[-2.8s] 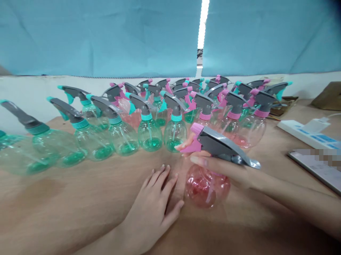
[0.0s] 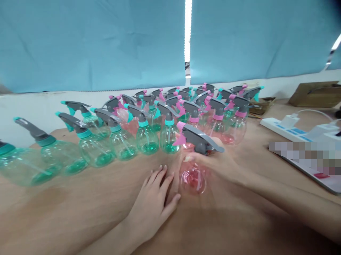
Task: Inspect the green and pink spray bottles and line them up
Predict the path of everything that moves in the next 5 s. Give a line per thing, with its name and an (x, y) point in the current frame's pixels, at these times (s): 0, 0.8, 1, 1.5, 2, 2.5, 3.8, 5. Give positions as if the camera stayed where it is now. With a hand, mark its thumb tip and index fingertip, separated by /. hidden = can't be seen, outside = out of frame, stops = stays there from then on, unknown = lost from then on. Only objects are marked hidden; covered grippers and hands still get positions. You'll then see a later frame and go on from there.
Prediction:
pink spray bottle: (194, 169) (252, 162) (274, 140) (259, 120) (259, 122) stops
green spray bottle: (24, 163) (24, 163) (24, 163) (24, 163) (24, 163) (24, 163) (24, 163) (99, 213)
left hand: (177, 194)/(174, 176) (210, 192)/(213, 180) (244, 179)/(244, 168) (262, 163)/(260, 154) (262, 162)/(261, 153) (241, 171)/(243, 162) (16, 193)/(1, 185) (123, 218)/(111, 187)
right hand: (181, 156)/(184, 156) (253, 157)/(250, 156) (280, 133)/(277, 136) (260, 109)/(258, 112) unknown

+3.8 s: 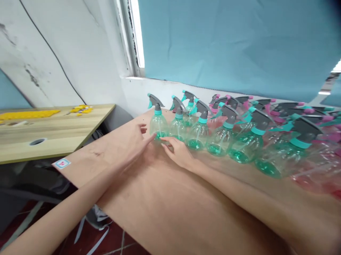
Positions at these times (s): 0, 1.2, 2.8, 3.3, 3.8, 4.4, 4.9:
green spray bottle: (158, 125) (221, 172) outside outside outside outside outside
left hand: (156, 133)/(149, 125) (244, 199)/(239, 166) outside/(328, 208) outside/(330, 210) outside/(329, 210) stops
right hand: (165, 146)/(160, 140) (250, 198)/(250, 159) outside outside outside outside outside

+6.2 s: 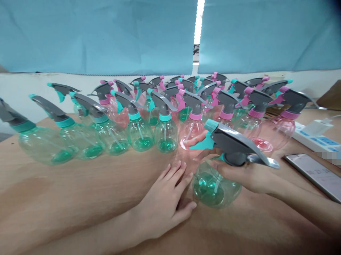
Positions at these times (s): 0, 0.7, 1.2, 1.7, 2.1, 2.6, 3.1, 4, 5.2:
green spray bottle: (217, 177) (220, 177) (219, 176) (219, 177) (219, 176) (219, 176) (220, 176) (224, 175) (223, 177)
right hand: (210, 162)/(200, 163) (214, 160)/(218, 169) (207, 160)/(206, 165) (208, 161)/(210, 168) (207, 160)/(206, 168) (206, 159)/(195, 148) (209, 161)/(205, 164) (214, 161)/(212, 162) (207, 160)/(190, 138)

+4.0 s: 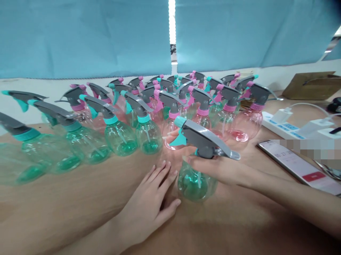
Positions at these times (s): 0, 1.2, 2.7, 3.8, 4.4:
right hand: (189, 160)/(187, 161) (182, 159)/(165, 139) (192, 164)/(199, 169) (187, 161)/(177, 161) (187, 161)/(187, 165)

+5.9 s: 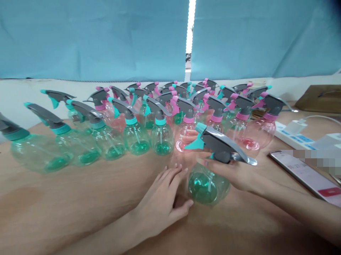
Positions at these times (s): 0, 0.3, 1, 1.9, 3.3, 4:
green spray bottle: (210, 176) (177, 185) outside (2, 170) (3, 161) (3, 161)
green spray bottle: (36, 149) (36, 149) (36, 149) (38, 162) (88, 215) (188, 182)
left hand: (188, 201)/(188, 171) (176, 216)/(172, 174) (10, 241)/outside outside outside/(59, 211) (195, 218)/(180, 169)
right hand: (199, 159)/(188, 152) (158, 165)/(157, 167) outside outside outside (164, 175)/(163, 158)

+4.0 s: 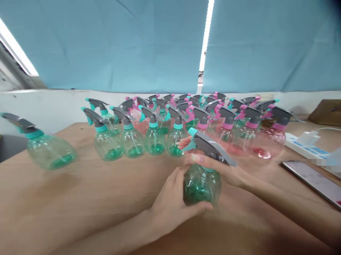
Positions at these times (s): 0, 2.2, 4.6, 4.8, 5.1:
green spray bottle: (202, 179) hidden hidden (212, 175) (211, 175)
left hand: (211, 208)/(196, 165) (192, 200)/(189, 172) stops

